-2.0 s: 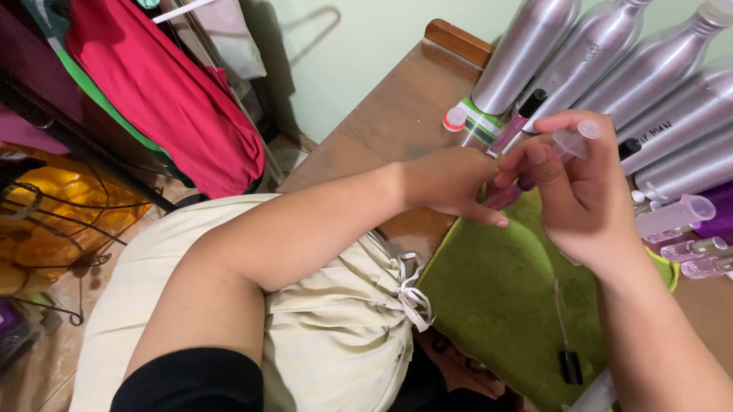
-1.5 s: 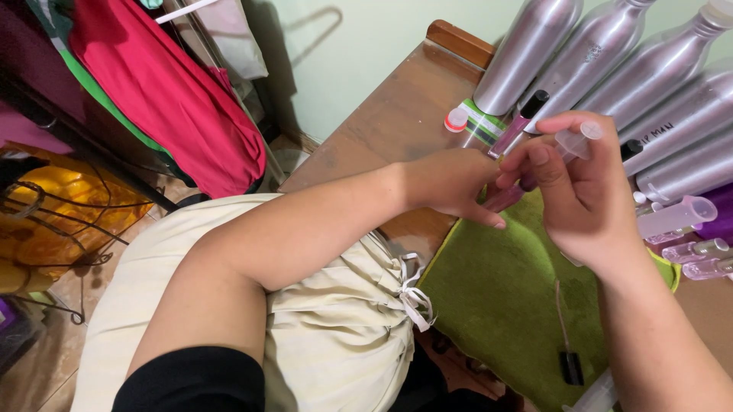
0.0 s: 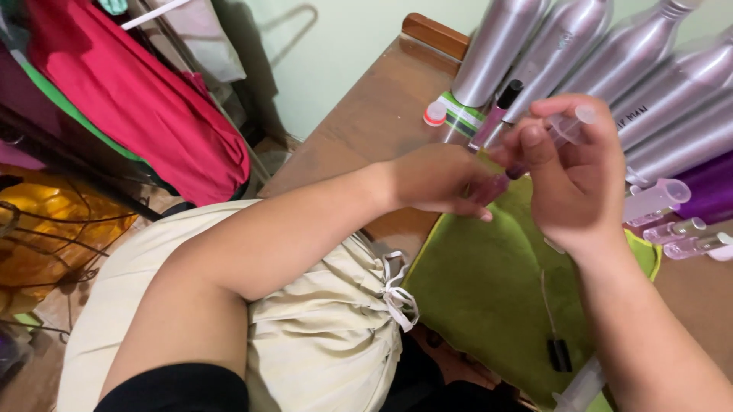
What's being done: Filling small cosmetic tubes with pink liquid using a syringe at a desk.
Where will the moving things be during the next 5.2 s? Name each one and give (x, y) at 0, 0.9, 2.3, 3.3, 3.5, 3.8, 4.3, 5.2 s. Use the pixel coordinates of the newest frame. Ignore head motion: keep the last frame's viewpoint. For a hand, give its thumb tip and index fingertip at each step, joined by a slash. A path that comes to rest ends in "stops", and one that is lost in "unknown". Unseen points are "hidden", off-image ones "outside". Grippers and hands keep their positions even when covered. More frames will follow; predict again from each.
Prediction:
clear plastic syringe with needle: (552, 141) (578, 144) (617, 161) (661, 183) (661, 183) stops
small uncapped pink tube: (489, 190) (491, 207) stops
left hand: (486, 221)/(473, 200) (486, 236)/(472, 214) (488, 239)/(472, 218) (482, 229)/(463, 208) (480, 228)/(462, 206) (482, 229)/(464, 209) (483, 229)/(461, 209) (492, 228)/(456, 208)
right hand: (534, 126)/(539, 117) (624, 120)/(579, 125) (697, 151)/(643, 114) outside/(674, 149) outside/(675, 148) outside/(668, 155) outside/(652, 187) outside/(666, 180)

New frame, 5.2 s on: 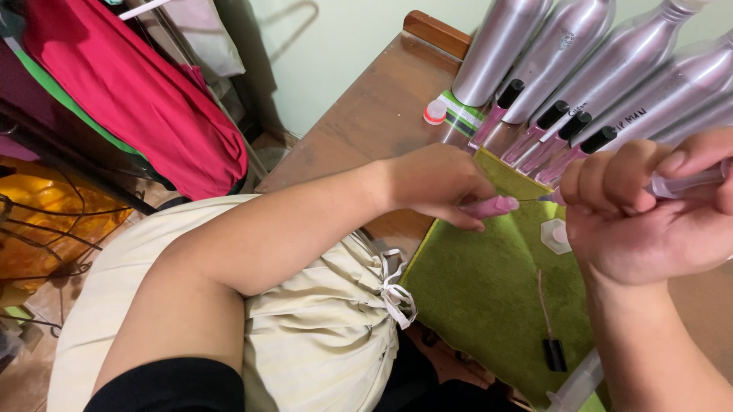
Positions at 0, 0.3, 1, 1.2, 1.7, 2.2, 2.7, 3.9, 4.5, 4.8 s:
clear plastic syringe with needle: (655, 185) (652, 185) (594, 159) (565, 161) (562, 169) (559, 166) (558, 167) stops
left hand: (490, 227)/(454, 207) (481, 229)/(456, 206) (485, 230)/(466, 210) stops
right hand: outside/(665, 180) (731, 172)/(662, 178) (664, 124)/(612, 128) (628, 118)/(605, 107) (618, 124)/(612, 101) (604, 125)/(599, 107) (598, 127)/(593, 107) (602, 128)/(591, 106) (608, 129)/(586, 108) (605, 129)/(580, 111)

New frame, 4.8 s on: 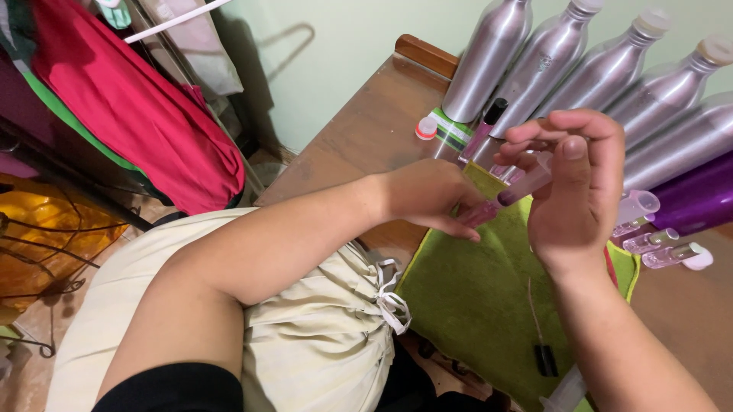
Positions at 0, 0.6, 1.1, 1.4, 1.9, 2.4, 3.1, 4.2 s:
clear plastic syringe with needle: (533, 180) (524, 178) (519, 176) (516, 177) (514, 179) stops
right hand: (576, 142)/(555, 126) (560, 141)/(524, 141) (546, 145)/(511, 143) (544, 145)/(511, 148) (536, 152)/(518, 156) (534, 151)/(516, 157) (527, 150)/(514, 158) (524, 149)/(511, 159)

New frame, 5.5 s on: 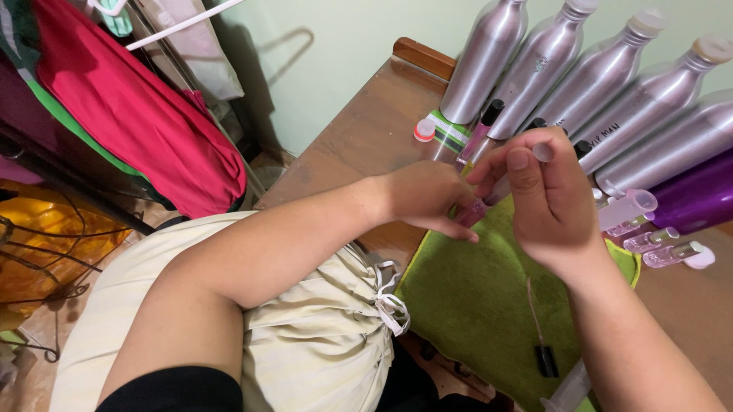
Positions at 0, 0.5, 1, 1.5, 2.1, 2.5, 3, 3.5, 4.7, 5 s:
clear plastic syringe with needle: (506, 181) (506, 181) (506, 181) (507, 181) (507, 181) (507, 180) (505, 180) (508, 178) (540, 174) (566, 165)
small uncapped pink tube: (471, 214) (471, 213) (471, 213) (471, 213) (472, 213) (472, 211) (471, 211) (471, 212) (482, 220) (495, 231)
left hand: (473, 240)/(452, 224) (473, 240)/(454, 224) (473, 240)/(454, 223) (473, 240)/(453, 225) (473, 240)/(452, 224) (480, 240)/(457, 218) (480, 236)/(457, 216) (479, 231)/(460, 218) (494, 243)/(462, 225) (511, 257)/(480, 242)
right hand: (518, 150)/(506, 160) (516, 151)/(506, 160) (515, 152)/(506, 159) (517, 151)/(507, 159) (518, 150)/(508, 159) (517, 151)/(501, 160) (515, 150)/(492, 155) (518, 154)/(496, 153) (564, 151)/(544, 160) (606, 143)/(567, 150)

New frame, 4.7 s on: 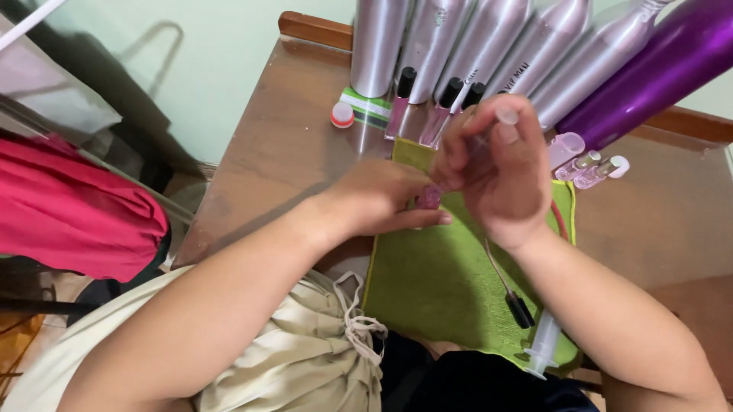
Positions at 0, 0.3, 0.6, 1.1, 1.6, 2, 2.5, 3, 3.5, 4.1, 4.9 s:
clear plastic syringe with needle: (475, 151) (502, 141) (524, 140) (544, 147) (548, 154) (548, 158) (566, 160) (566, 168) (598, 166) (634, 169) (648, 174)
small uncapped pink tube: (428, 199) (444, 207) (446, 211) (444, 217) (441, 221) stops
left hand: (447, 221)/(411, 208) (466, 230)/(433, 220) (465, 236)/(432, 218) (465, 242)/(423, 228) (462, 244)/(422, 231) (457, 246)/(424, 228) (455, 246)/(427, 225) (457, 250)/(428, 229) (457, 248)/(426, 227) stops
right hand: (493, 121)/(476, 134) (537, 111)/(498, 122) (572, 115)/(515, 122) (604, 122)/(533, 122) (608, 127)/(531, 120) (607, 130)/(528, 120) (673, 125)/(519, 124) (662, 124)/(536, 151) (693, 122)/(580, 149) outside/(625, 153) outside/(652, 155)

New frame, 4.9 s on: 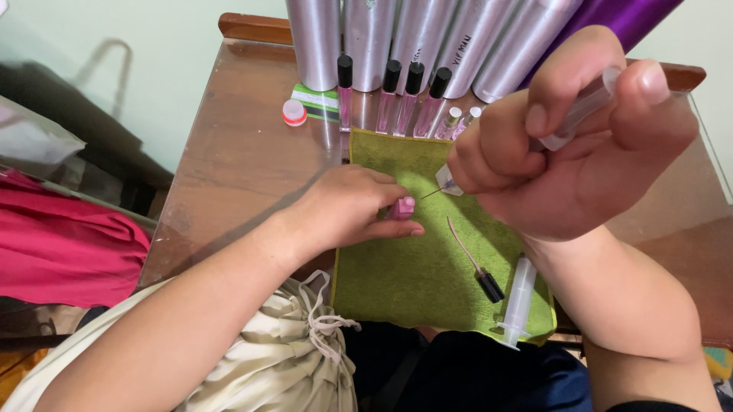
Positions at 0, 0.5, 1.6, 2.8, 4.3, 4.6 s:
clear plastic syringe with needle: (542, 142) (532, 145) (464, 140) (414, 134) (418, 145) (406, 144)
left hand: (421, 232)/(385, 213) (421, 232)/(389, 213) (421, 235)/(391, 214) (415, 231)/(415, 200) (415, 231)/(391, 216) (414, 230)/(386, 218)
right hand: (636, 80)/(548, 122) (617, 82)/(534, 129) (501, 107)/(461, 123) (431, 101)/(403, 118) (443, 116)/(402, 127) (412, 120)/(387, 134)

